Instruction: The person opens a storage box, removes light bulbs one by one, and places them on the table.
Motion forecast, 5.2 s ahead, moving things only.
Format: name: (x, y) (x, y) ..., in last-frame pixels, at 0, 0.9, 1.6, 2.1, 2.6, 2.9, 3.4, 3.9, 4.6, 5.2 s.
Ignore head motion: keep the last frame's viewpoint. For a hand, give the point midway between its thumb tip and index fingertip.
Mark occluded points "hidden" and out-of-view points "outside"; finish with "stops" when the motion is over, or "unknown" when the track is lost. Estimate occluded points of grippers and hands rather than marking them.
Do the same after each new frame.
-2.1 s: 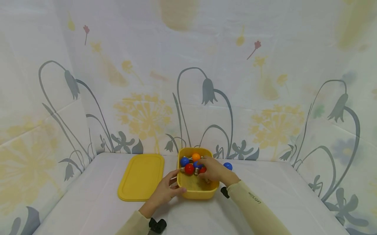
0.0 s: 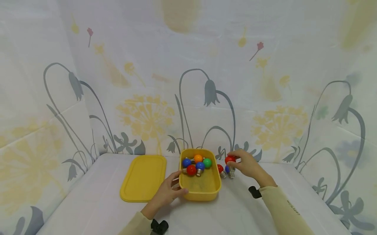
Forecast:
red light bulb: (230, 161) (240, 170) stops
right hand: (228, 159) (238, 166) (238, 167) (238, 168) (233, 160) (222, 158) (203, 157) (192, 160) (188, 168) (187, 174)

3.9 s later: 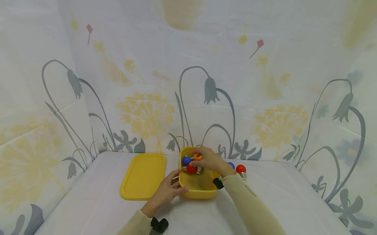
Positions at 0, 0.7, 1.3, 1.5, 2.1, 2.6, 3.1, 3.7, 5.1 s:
red light bulb: (191, 169) (190, 168) (188, 169) (188, 169) (194, 159) (211, 157) (235, 162) (251, 167) (252, 172)
right hand: (192, 158) (188, 166) (186, 172) (186, 172) (192, 161) (208, 158) (232, 162) (246, 167) (249, 172)

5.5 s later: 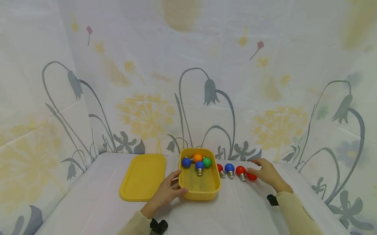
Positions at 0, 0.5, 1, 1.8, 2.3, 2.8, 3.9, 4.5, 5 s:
blue light bulb: (200, 167) (200, 167) (200, 167) (200, 167) (200, 167) (196, 165) (191, 165) (202, 157) (222, 161)
right hand: (249, 165) (238, 158) (218, 156) (200, 157) (194, 159) (193, 166) (190, 167) (201, 157) (221, 162)

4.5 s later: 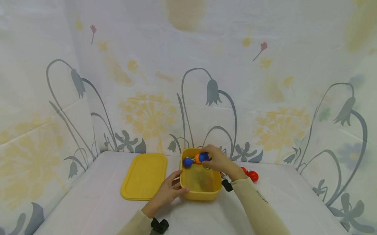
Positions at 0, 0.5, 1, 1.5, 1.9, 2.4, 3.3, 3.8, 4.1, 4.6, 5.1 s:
blue light bulb: (204, 157) (224, 162) (228, 173) (228, 180) stops
right hand: (202, 158) (222, 162) (226, 174) (226, 178) (226, 179) (226, 178) (215, 158) (199, 156) (193, 156) (188, 160) (187, 163)

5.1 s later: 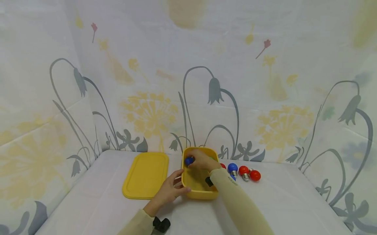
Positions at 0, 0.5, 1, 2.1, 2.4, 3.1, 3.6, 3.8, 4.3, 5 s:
blue light bulb: (189, 161) (190, 164) (190, 163) (216, 163) (228, 171) (243, 183) (242, 186) stops
right hand: (188, 162) (190, 165) (189, 164) (214, 163) (227, 170) (241, 182) (240, 185) (240, 186) (239, 185) (239, 180)

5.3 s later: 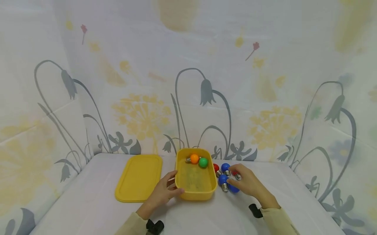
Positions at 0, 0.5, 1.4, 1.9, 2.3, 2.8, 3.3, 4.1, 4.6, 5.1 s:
orange light bulb: (194, 159) (194, 159) (194, 159) (192, 157) (190, 158) (188, 162) (187, 165) (191, 158) (207, 162) (229, 171)
right hand: (229, 174) (212, 163) (190, 158) (187, 158) (188, 161) (187, 164) (187, 166) (190, 159) (206, 162) (227, 170)

